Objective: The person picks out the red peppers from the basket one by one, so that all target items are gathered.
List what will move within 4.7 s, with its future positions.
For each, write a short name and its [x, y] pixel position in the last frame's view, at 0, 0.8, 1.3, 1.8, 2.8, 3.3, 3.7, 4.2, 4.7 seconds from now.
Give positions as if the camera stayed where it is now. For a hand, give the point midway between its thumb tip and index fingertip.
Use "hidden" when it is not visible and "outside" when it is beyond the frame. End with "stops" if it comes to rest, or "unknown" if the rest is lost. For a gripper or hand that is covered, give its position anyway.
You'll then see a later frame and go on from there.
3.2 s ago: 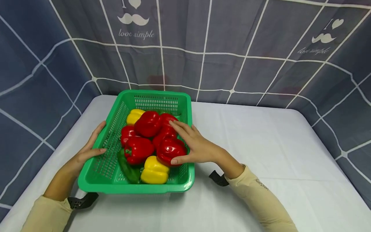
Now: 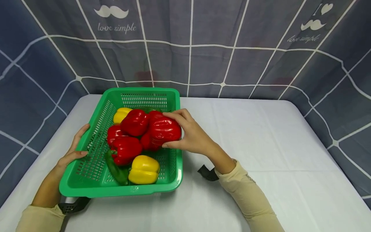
red bell pepper: [165, 130] [190, 112] [196, 108] [199, 108] [198, 115] [197, 118] [196, 119] stops
right hand: [161, 131] [187, 110] [194, 106] [197, 105] [196, 112] [194, 115] [193, 117] [192, 118] [192, 120]

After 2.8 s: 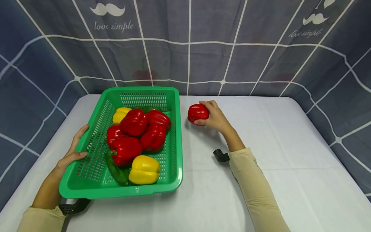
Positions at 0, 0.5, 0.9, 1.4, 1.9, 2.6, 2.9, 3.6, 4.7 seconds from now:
red bell pepper: [198, 114] [197, 117] [196, 118] [195, 119] [194, 120] stops
right hand: [196, 111] [194, 114] [193, 116] [192, 117] [192, 119] [192, 120] [191, 119] [187, 105] [132, 114]

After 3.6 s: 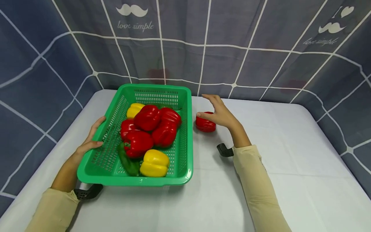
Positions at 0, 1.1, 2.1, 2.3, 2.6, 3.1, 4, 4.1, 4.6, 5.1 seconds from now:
red bell pepper: [147, 118] [147, 118] [148, 115] [150, 112] [154, 106] [164, 103] [196, 100] [199, 99] [211, 104] [225, 107]
right hand: [199, 104] [147, 109] [144, 111] [146, 108] [150, 102] [161, 98] [195, 95] [199, 95] [213, 101] [228, 104]

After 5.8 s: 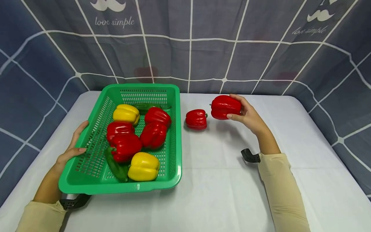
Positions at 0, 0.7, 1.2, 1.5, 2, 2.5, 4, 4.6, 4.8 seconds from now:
red bell pepper: [225, 107] [229, 108] [228, 112] [227, 114] [227, 116] stops
right hand: [228, 104] [231, 106] [230, 110] [230, 112] [230, 115] [230, 115] [233, 113] [233, 108] [231, 106]

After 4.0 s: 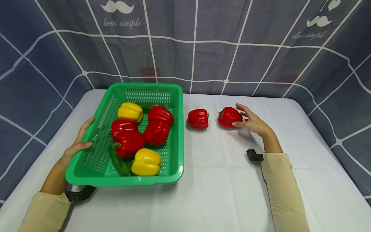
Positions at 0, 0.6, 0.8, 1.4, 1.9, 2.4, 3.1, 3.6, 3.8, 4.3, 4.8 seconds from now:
right hand: [234, 113] [234, 108] [232, 106] [225, 104] [217, 101] [200, 100] [174, 106] [158, 115] [155, 117] [148, 121] [146, 125]

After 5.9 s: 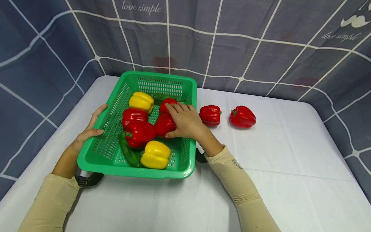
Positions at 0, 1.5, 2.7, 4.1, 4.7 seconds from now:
red bell pepper: [165, 126] [167, 122] [198, 118] [210, 132] [210, 132]
right hand: [163, 120] [166, 118] [202, 117] [213, 131] [212, 132]

